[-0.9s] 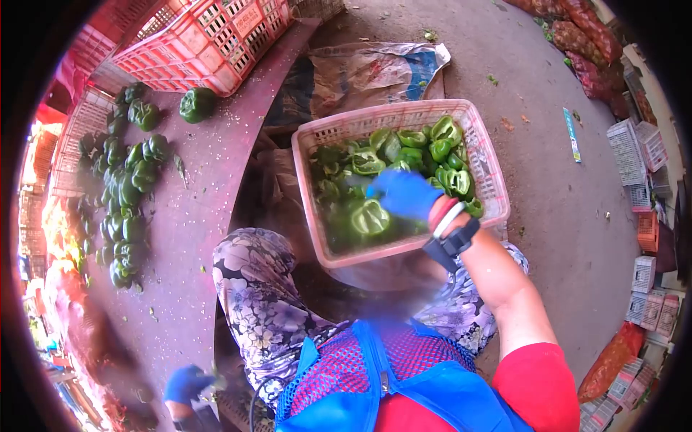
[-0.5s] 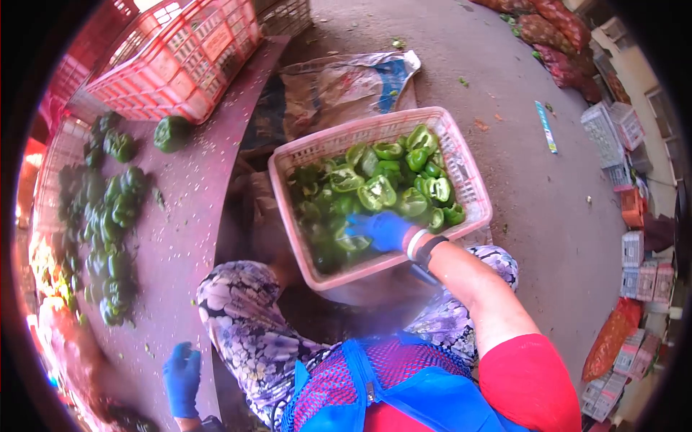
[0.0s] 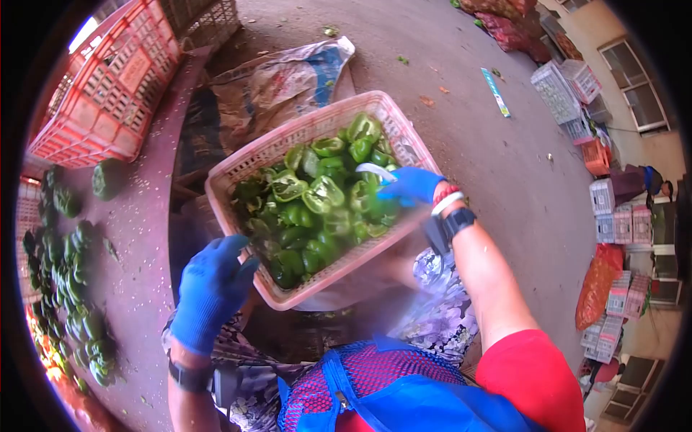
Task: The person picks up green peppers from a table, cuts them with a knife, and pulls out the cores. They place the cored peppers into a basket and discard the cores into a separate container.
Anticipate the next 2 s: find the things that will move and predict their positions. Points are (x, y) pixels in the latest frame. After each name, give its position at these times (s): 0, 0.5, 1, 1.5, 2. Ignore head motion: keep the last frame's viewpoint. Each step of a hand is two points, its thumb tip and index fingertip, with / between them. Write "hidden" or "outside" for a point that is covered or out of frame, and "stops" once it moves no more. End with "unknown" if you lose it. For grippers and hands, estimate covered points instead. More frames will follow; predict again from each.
small curved knife: (376, 172) (403, 173) (387, 177) (390, 176) (394, 172)
cored green pepper half: (322, 195) (329, 193) (300, 185) (292, 180) (292, 180)
left hand: (249, 262)/(244, 243) (334, 212)/(318, 172) (340, 200)/(322, 172) (258, 218)/(254, 199) (253, 200)/(253, 190)
right hand: (380, 198)/(381, 193) (410, 186)/(413, 175) (391, 204)/(395, 181) (397, 198)/(405, 191) (399, 195)/(405, 191)

